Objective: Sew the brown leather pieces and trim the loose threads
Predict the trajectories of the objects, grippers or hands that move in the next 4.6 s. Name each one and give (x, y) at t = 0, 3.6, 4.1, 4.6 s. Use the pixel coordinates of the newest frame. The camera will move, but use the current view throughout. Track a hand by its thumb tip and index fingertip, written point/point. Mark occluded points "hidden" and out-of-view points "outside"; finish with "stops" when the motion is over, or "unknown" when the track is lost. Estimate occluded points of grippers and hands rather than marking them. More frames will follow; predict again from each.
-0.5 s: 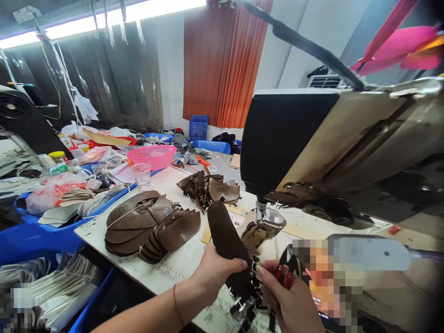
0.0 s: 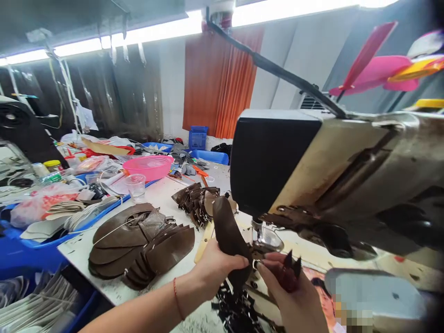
red-handled thread snips: (290, 272) hidden (295, 321) outside
brown leather piece: (231, 242) (226, 211) (221, 218) (221, 218)
black strap loop with metal ring: hidden hidden (243, 307) (251, 321)
left hand: (249, 263)/(245, 250) (216, 218)/(215, 209) (241, 316)/(245, 306) (247, 332)/(255, 307)

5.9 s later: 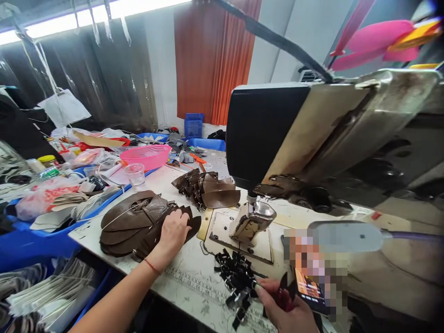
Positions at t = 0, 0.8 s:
brown leather piece: (187, 228) (214, 305)
left hand: (187, 226)/(187, 222) (246, 283)/(241, 271)

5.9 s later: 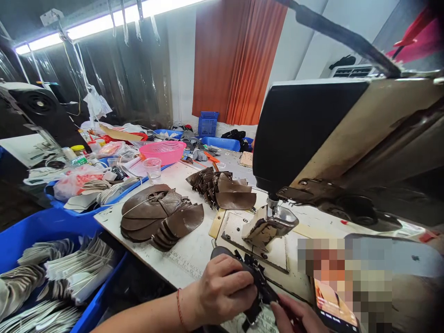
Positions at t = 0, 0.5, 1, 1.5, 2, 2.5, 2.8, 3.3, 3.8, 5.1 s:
red-handled thread snips: hidden hidden hidden outside (296, 323) (291, 308) (293, 311) (314, 310) hidden (303, 295)
brown leather piece: (239, 276) (243, 281) (226, 294) (240, 289) (239, 277) (245, 282) (245, 292) (225, 264) (234, 267) (236, 250)
black strap loop with metal ring: hidden hidden hidden hidden hidden (261, 304) (265, 301) (273, 295) hidden (264, 278)
left hand: (254, 291)/(258, 296) (252, 287)/(258, 291) (231, 306)/(245, 298) (257, 302)/(256, 287) (267, 308)/(254, 282) (265, 314)/(253, 297) (263, 312)/(245, 304) (233, 249)/(242, 258) (259, 294)/(252, 268) (257, 273)/(251, 258)

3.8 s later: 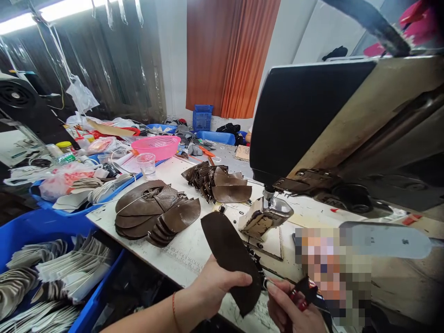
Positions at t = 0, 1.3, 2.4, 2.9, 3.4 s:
red-handled thread snips: hidden (298, 281) (296, 233) (296, 230) (287, 229)
brown leather piece: (231, 259) (232, 243) (255, 198) (258, 203) (253, 203)
black strap loop with metal ring: hidden (260, 267) (277, 201) stops
left hand: (256, 283)/(249, 258) (254, 263)/(248, 249) (274, 201)/(273, 192) (280, 198)/(276, 191) (279, 198)/(277, 190)

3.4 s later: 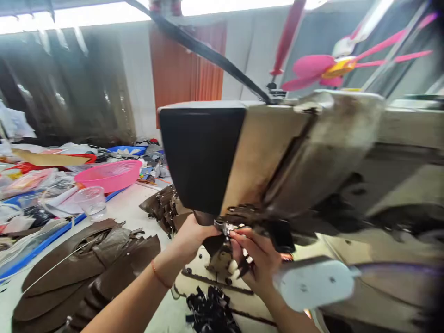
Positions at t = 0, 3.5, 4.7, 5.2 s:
red-handled thread snips: (242, 267) outside (225, 322) outside
brown leather piece: (211, 236) (190, 229) stops
brown leather piece: (128, 273) (135, 265) outside outside
left hand: (229, 231)/(229, 218) (153, 267)/(147, 251) outside/(210, 296) outside/(204, 330)
right hand: (236, 244)/(230, 237) (242, 327)/(243, 318) (205, 319)/(206, 319) outside/(206, 316)

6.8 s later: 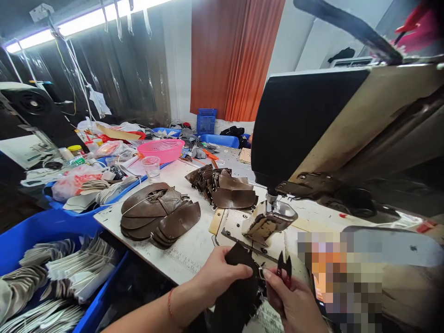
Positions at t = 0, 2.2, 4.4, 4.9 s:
red-handled thread snips: (284, 272) (295, 237) hidden hidden
brown leather piece: (236, 289) (246, 221) (247, 234) (242, 263)
black strap loop with metal ring: (262, 273) (280, 204) hidden hidden
left hand: (256, 272)/(256, 266) (275, 208)/(277, 200) (266, 238)/(261, 233) (256, 280)/(258, 290)
right hand: (263, 267)/(267, 273) (286, 221)/(281, 211) unknown

